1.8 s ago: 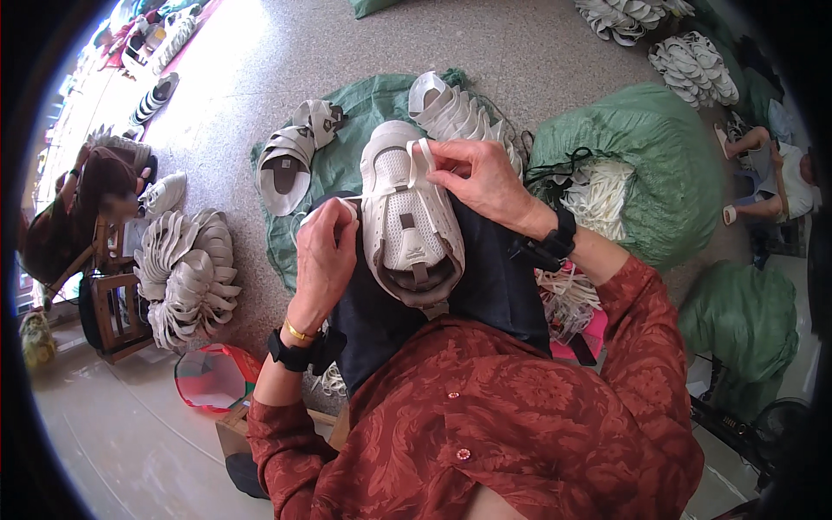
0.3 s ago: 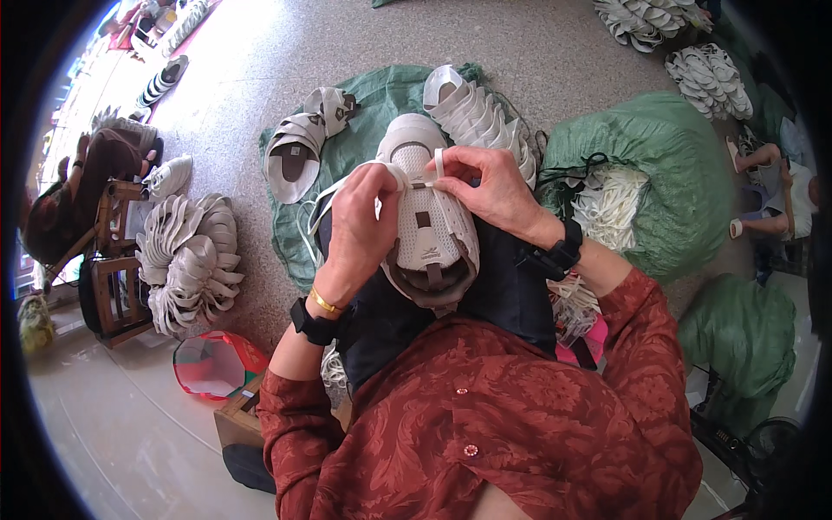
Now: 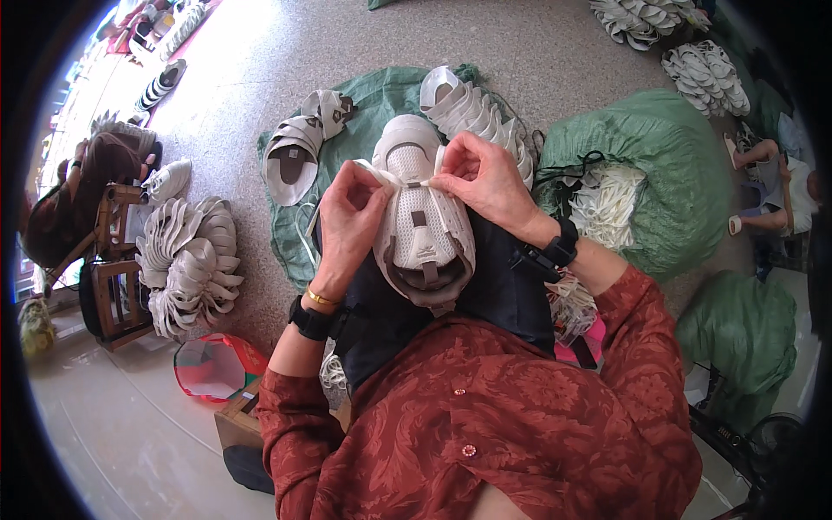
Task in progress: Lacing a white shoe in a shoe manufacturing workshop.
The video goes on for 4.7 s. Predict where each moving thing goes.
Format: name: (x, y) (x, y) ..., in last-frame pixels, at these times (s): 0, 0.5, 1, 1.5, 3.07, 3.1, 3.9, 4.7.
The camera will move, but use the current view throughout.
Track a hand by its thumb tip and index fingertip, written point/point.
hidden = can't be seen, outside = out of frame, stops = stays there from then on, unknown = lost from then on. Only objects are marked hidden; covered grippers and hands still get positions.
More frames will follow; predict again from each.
flat white shoelace: (412, 183) (417, 184) (420, 187) (423, 187) (398, 189) (398, 189) (440, 192) (426, 157)
left hand: (389, 188)/(374, 187) (404, 193)/(381, 192) (428, 198)/(395, 176) (428, 197)/(394, 174) (389, 195)/(386, 186) (389, 196)/(385, 187) (431, 200)/(421, 183) (424, 159)/(418, 161)
right hand: (434, 177)/(442, 166) (434, 200)/(451, 187) (448, 189)/(448, 180) (447, 189)/(447, 179) (404, 197)/(413, 190) (404, 196)/(413, 190) (461, 181)/(469, 186) (426, 123)/(413, 122)

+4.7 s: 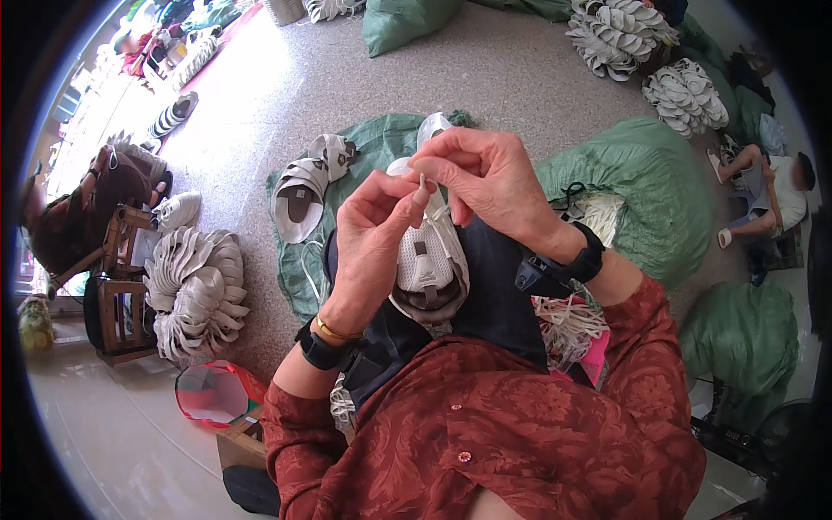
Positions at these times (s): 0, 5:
flat white shoelace: (424, 190) (408, 228)
left hand: (423, 192)/(418, 194) (267, 284)/(261, 289)
right hand: (424, 162)/(413, 162) (445, 234)/(455, 222)

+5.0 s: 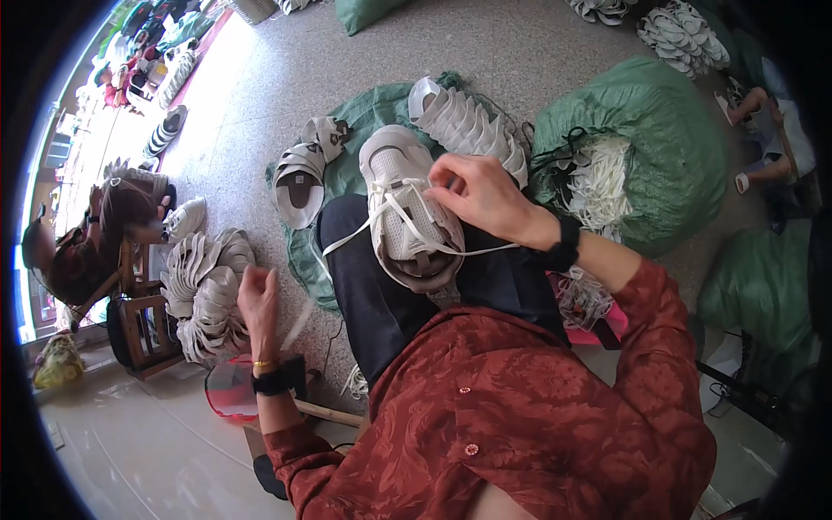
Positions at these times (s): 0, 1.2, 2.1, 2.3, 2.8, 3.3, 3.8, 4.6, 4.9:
left hand: (271, 274)/(267, 280) (381, 203)/(372, 199) (376, 193)/(374, 193) (378, 187)/(375, 197) (377, 190)/(375, 200) (380, 196)/(374, 196) (384, 201)/(378, 197) (364, 240)/(350, 245) (364, 229)/(351, 233)
right hand: (432, 196)/(442, 181) (408, 169)/(400, 171) (410, 169)/(400, 174) (413, 166)/(406, 168) (415, 165)/(412, 170) (408, 221)/(421, 204) (481, 214)/(493, 216) (424, 200)/(431, 191) (418, 192)/(420, 186)

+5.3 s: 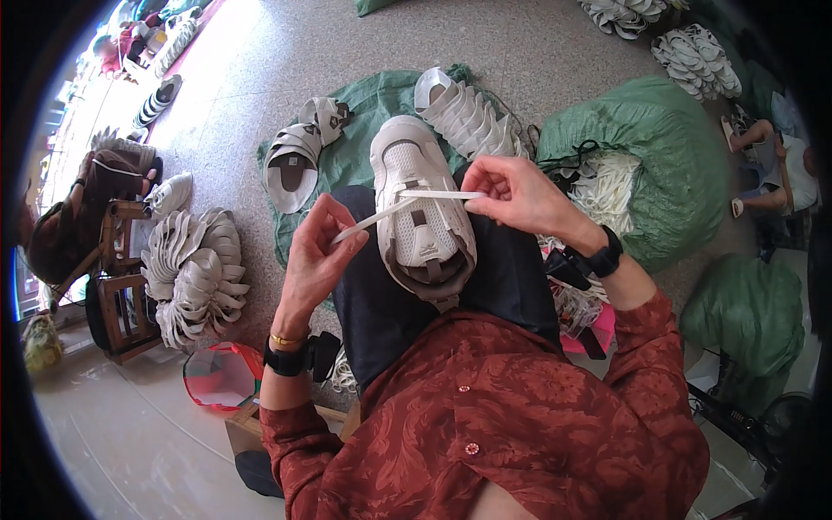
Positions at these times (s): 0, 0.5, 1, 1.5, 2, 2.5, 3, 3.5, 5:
left hand: (365, 230)/(351, 230) (315, 244)/(307, 244) (184, 290)/(183, 294) (172, 304)/(171, 305) (139, 246)/(141, 247) (361, 260)/(354, 264) (370, 209)/(363, 209) (376, 193)/(375, 196) (386, 203)/(371, 200)
right hand: (473, 203)/(473, 194) (569, 195)/(563, 187) (667, 200)/(660, 191) (676, 196)/(671, 186) (647, 144)/(639, 147) (479, 204)/(468, 195) (446, 184)/(435, 177) (444, 190)/(446, 183) (441, 195)/(448, 178)

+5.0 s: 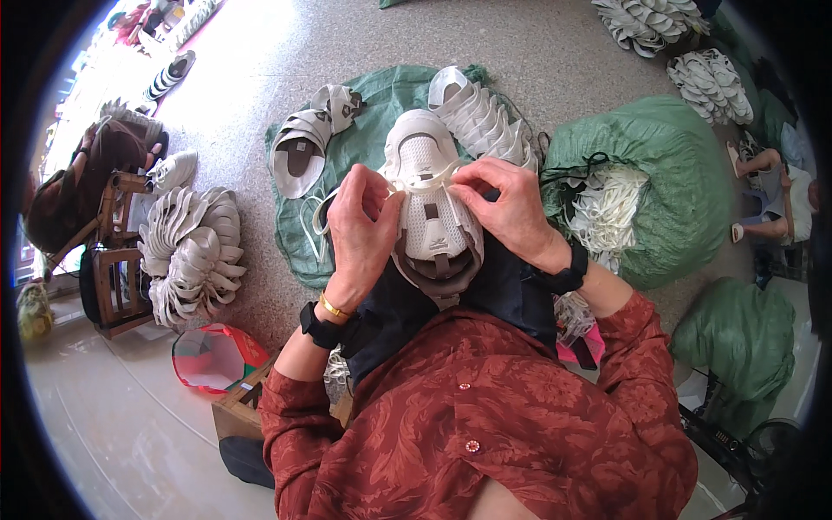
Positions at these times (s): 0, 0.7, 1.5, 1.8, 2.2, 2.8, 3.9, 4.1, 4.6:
flat white shoelace: (424, 183) (424, 184) (412, 186) (402, 193) (396, 188) (425, 190) (427, 194) stops
left hand: (397, 195)/(382, 190) (407, 203)/(391, 197) (399, 203)/(392, 198) (399, 205)/(391, 197) (400, 203)/(393, 196) (454, 216)/(445, 202) (343, 222)/(330, 217) (400, 201)/(392, 191) (397, 185)/(384, 183)
right hand: (453, 191)/(462, 175) (462, 200)/(460, 191) (447, 196)/(447, 189) (419, 206)/(424, 198) (411, 198)/(419, 195) (464, 193)/(468, 201) (517, 188)/(512, 184) (471, 201)/(475, 199) (468, 207)/(471, 206)

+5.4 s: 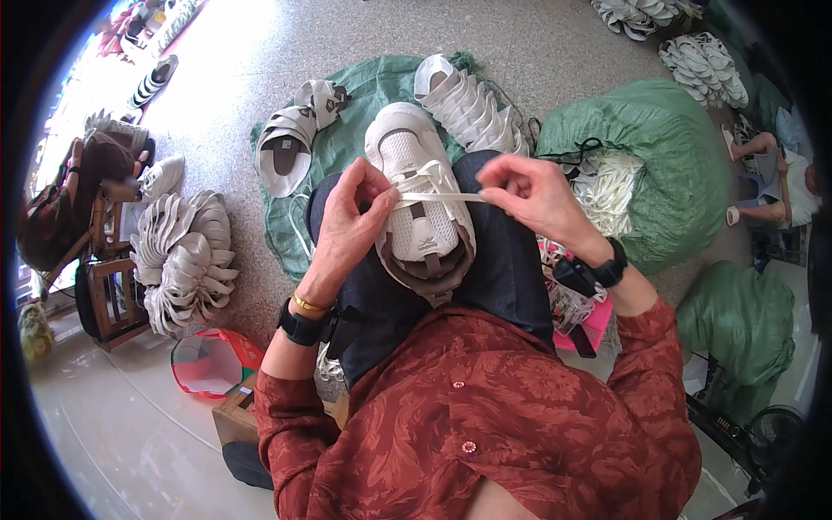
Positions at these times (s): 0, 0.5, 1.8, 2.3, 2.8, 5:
left hand: (395, 194)/(386, 191) (396, 199)/(382, 197) (347, 229)/(337, 227) (281, 252)/(272, 250) (190, 286)/(186, 291) (369, 205)/(362, 206)
right hand: (486, 194)/(489, 187) (420, 174)/(415, 167) (477, 200)/(473, 189) (576, 199)/(572, 190) (647, 200)/(641, 191) (447, 189)/(440, 176)

